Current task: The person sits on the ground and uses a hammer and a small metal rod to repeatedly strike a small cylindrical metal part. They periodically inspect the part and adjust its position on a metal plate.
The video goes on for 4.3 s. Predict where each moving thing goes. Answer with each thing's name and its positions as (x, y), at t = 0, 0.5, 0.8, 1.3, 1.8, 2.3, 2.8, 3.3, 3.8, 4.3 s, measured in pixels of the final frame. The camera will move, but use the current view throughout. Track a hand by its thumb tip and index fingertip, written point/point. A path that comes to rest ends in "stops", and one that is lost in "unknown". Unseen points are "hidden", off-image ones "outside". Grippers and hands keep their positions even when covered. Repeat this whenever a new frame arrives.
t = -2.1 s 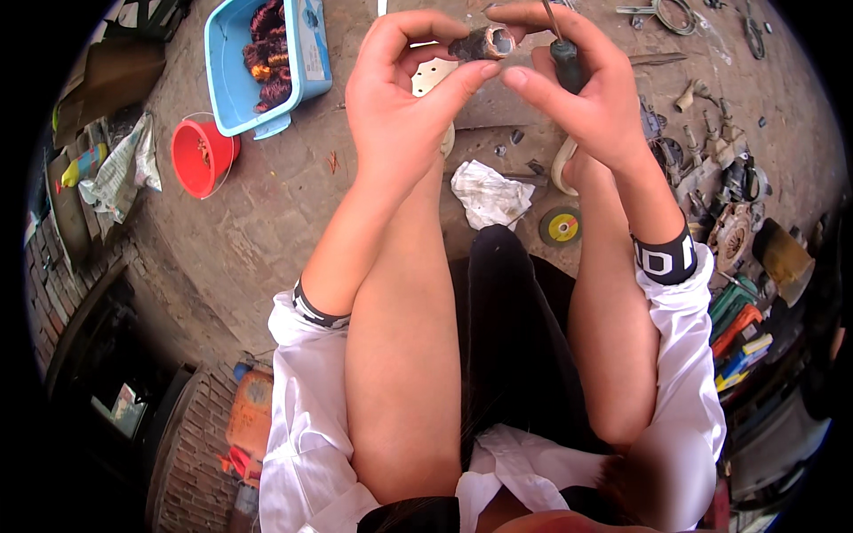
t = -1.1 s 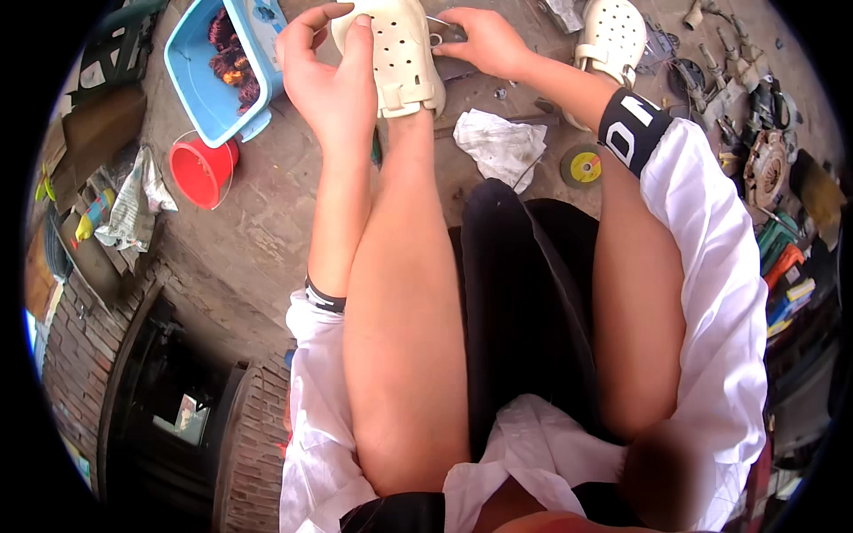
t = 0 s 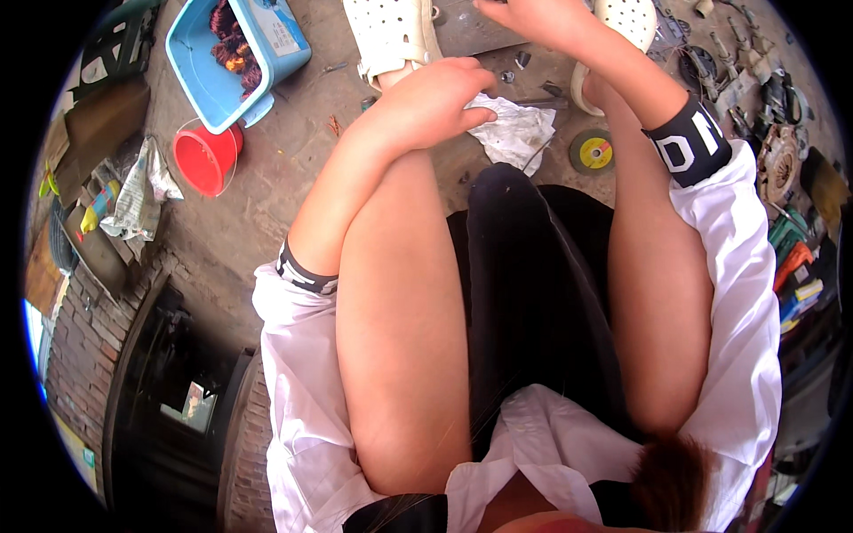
green-handled screwdriver: (482, 4) (527, 19) (557, 32) hidden hidden hidden hidden outside (464, 3) outside
heavy hammer: outside outside outside outside (502, 9) outside outside outside (396, 22) outside
left hand: (482, 104)/(489, 85) (502, 37)/(511, 1) (522, 46)/(543, 17) (516, 44)/(524, 24) (517, 38)/(515, 20) (514, 35)/(511, 17) (506, 36)/(509, 14) (491, 13)/outside (457, 9)/outside outside
right hand: outside (506, 22)/(494, 8) outside outside (589, 6)/outside (598, 17)/(618, 9) (601, 16)/(621, 13) (606, 10)/(618, 5) (560, 40)/(561, 12) (580, 43)/(586, 22)

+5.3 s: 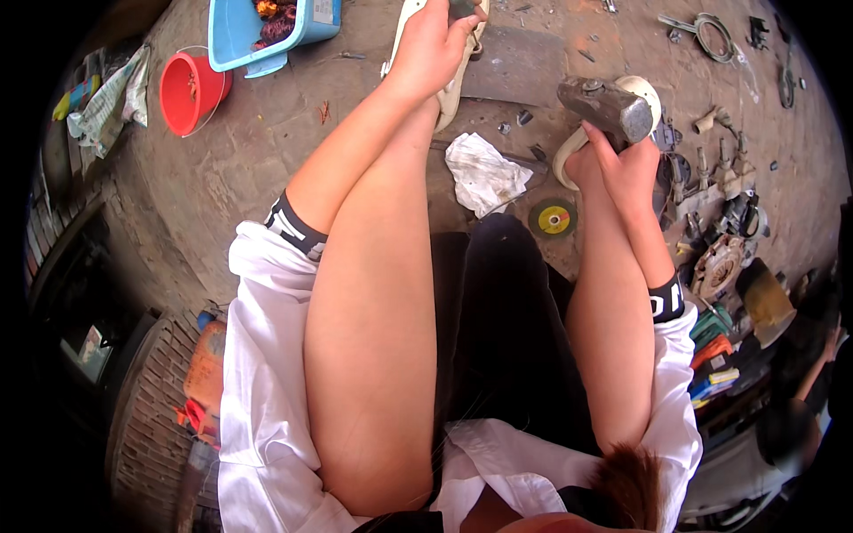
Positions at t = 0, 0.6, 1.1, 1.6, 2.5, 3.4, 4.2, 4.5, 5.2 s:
green-handled screwdriver: (461, 8) (474, 8) (493, 13) (478, 18) (468, 11) (429, 22) (420, 26) (446, 26) (444, 27)
heavy hammer: (606, 111) (619, 41) outside outside (579, 87) (572, 91) stops
left hand: (464, 21)/(466, 12) (489, 22)/(483, 8) (501, 32)/(502, 12) (491, 36)/(487, 21) (475, 22)/(474, 12) (448, 21)/(442, 3) (449, 19)/(446, 3) (462, 32)/(461, 14) (456, 41)/(453, 23)
right hand: (586, 124)/(600, 108) (591, 68)/(606, 54) outside (611, 9)/(638, 14) (596, 98)/(610, 79) (475, 58)/(487, 49) (469, 62)/(476, 44) (473, 63)/(477, 45) (476, 63)/(479, 42)

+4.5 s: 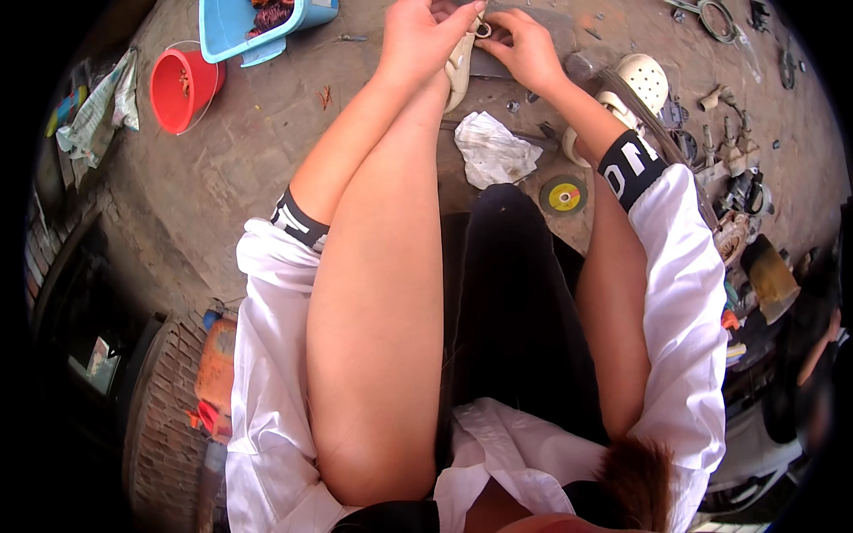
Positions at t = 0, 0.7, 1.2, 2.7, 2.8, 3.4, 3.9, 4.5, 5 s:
small cylindrical metal part: (482, 31) (482, 31) (485, 31) (521, 36) (519, 36) (519, 26) (523, 27) (511, 29) (516, 25)
green-handled screwdriver: (453, 5) (452, 6) (460, 15) (472, 11) (474, 14) (481, 21) (471, 28) (473, 34) (477, 34)
left hand: (471, 11)/outside (465, 19)/(461, 2) (474, 25)/(471, 8) (486, 23)/(490, 3) (489, 27)/(495, 7) (494, 39)/(506, 14) (504, 45)/(506, 12) stops
right hand: (480, 42)/(483, 24) (482, 42)/(484, 21) (487, 40)/(490, 19) (517, 47)/(515, 15) (520, 46)/(519, 12) (517, 40)/(529, 14) (512, 51)/(517, 20) (533, 33)/(513, 16) (527, 30)/(518, 16)

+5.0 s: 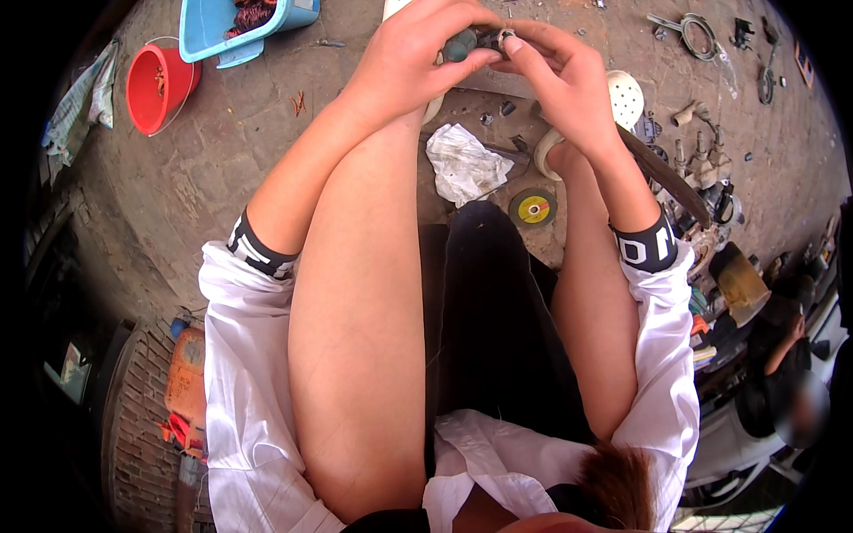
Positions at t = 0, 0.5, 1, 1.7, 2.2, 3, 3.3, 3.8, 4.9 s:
small cylindrical metal part: (501, 40) (497, 28) (491, 35) (488, 44) (490, 37) (506, 30) (472, 41) (461, 47) (458, 44)
green-handled screwdriver: (460, 47) (456, 33) (456, 34) (456, 44) (456, 40) (422, 31) (402, 49) (395, 51) (442, 78)
left hand: (484, 57)/(495, 22) (481, 51)/(490, 16) (473, 54)/(490, 19) (469, 57)/(487, 21) (469, 53)/(486, 17) (439, 35)/(441, 12) (428, 44)/(426, 30) (425, 44)/(424, 32) (462, 77)/(465, 63)
right hand: (510, 44)/(501, 29) (505, 45)/(499, 33) (494, 54)/(508, 36) (495, 57)/(505, 29) (498, 57)/(510, 23) (500, 43)/(512, 25) (469, 49)/(484, 38) (455, 53)/(462, 37) (453, 54)/(460, 43)

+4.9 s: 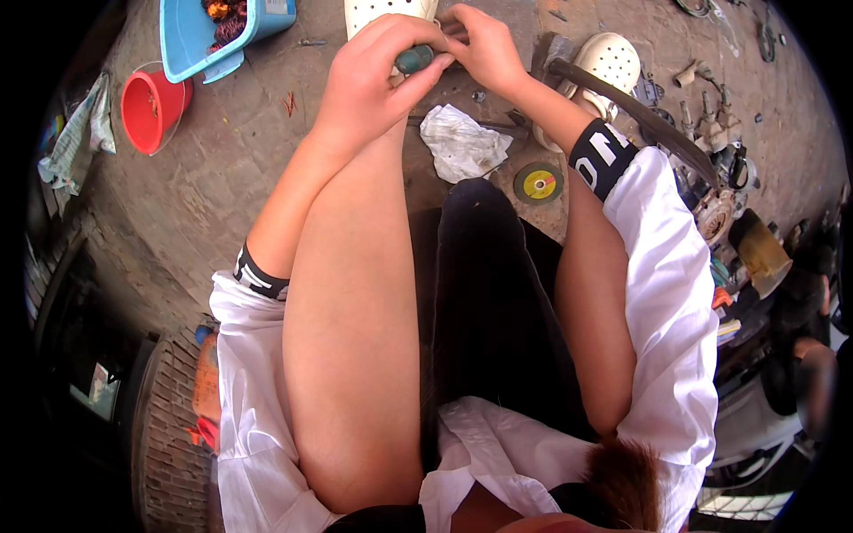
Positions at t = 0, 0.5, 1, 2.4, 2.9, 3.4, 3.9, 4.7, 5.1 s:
green-handled screwdriver: (414, 59) (394, 36) (406, 35) (408, 22) (412, 24) (446, 15) hidden hidden outside
heavy hammer: (557, 64) (557, 64) (550, 64) (568, 56) (531, 53) (542, 76) (446, 9) (562, 48) (564, 47)
left hand: (435, 55)/(436, 41) (412, 41)/(411, 18) (419, 39)/(424, 21) (417, 30)/(420, 14) (422, 32)/(422, 17) (440, 25)/(446, 6) (445, 30)/(448, 19) outside (428, 9)/outside
right hand: (435, 35)/(441, 23) (455, 44)/(456, 22) (556, 58)/(577, 45) (589, 99)/(603, 80) (549, 76)/(569, 61) (570, 99)/(583, 91) (516, 53)/(538, 89) (573, 77)/(578, 111) (574, 76)/(579, 109)

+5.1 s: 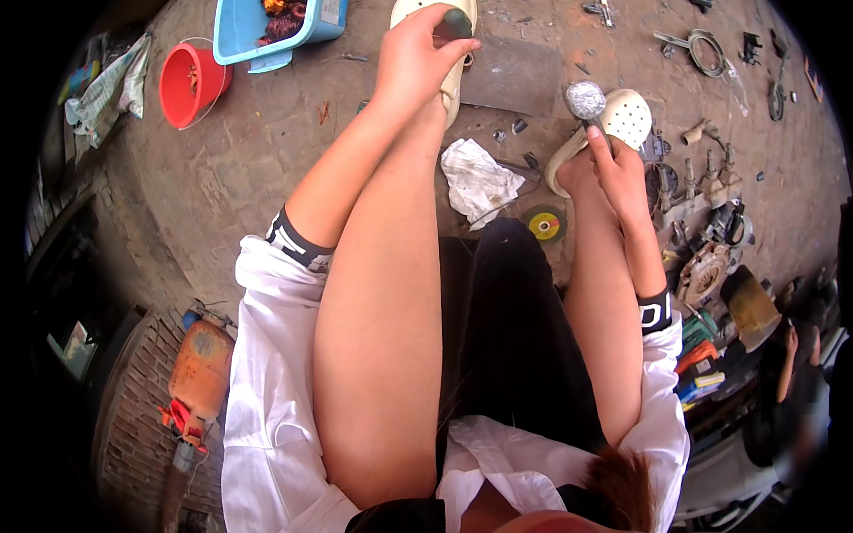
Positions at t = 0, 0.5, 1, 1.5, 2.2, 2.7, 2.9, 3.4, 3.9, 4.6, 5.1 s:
small cylindrical metal part: (468, 60) (468, 60) (468, 60) (468, 60) (468, 60) (468, 60) (470, 63) (477, 70) (488, 66) (481, 82) (475, 78)
green-handled screwdriver: (453, 25) (458, 29) (454, 42) (460, 39) (475, 41) (467, 40) (471, 50) (462, 50) (431, 48) (458, 62) (450, 61)
heavy hammer: (585, 101) (583, 103) (579, 102) (573, 99) outside (546, 74) (553, 81) (579, 93) stops
left hand: (469, 48)/(456, 28) (474, 48)/(460, 26) (469, 57)/(460, 37) (474, 58)/(465, 36) (483, 56)/(478, 36) (478, 53)/(470, 35) (480, 62)/(476, 42) (472, 63)/(467, 44) (454, 56)/(440, 36) (469, 77)/(466, 53) (467, 72)/(461, 50)
right hand: (589, 128)/(590, 159) (588, 132)/(589, 157) (586, 132)/(589, 157) (590, 127)/(591, 154) (594, 55)/(588, 100) (570, 106)/(593, 141) (564, 114)/(600, 126) (480, 83)/(485, 53) (488, 78)/(493, 53) (480, 89)/(483, 73) (472, 85)/(476, 68)

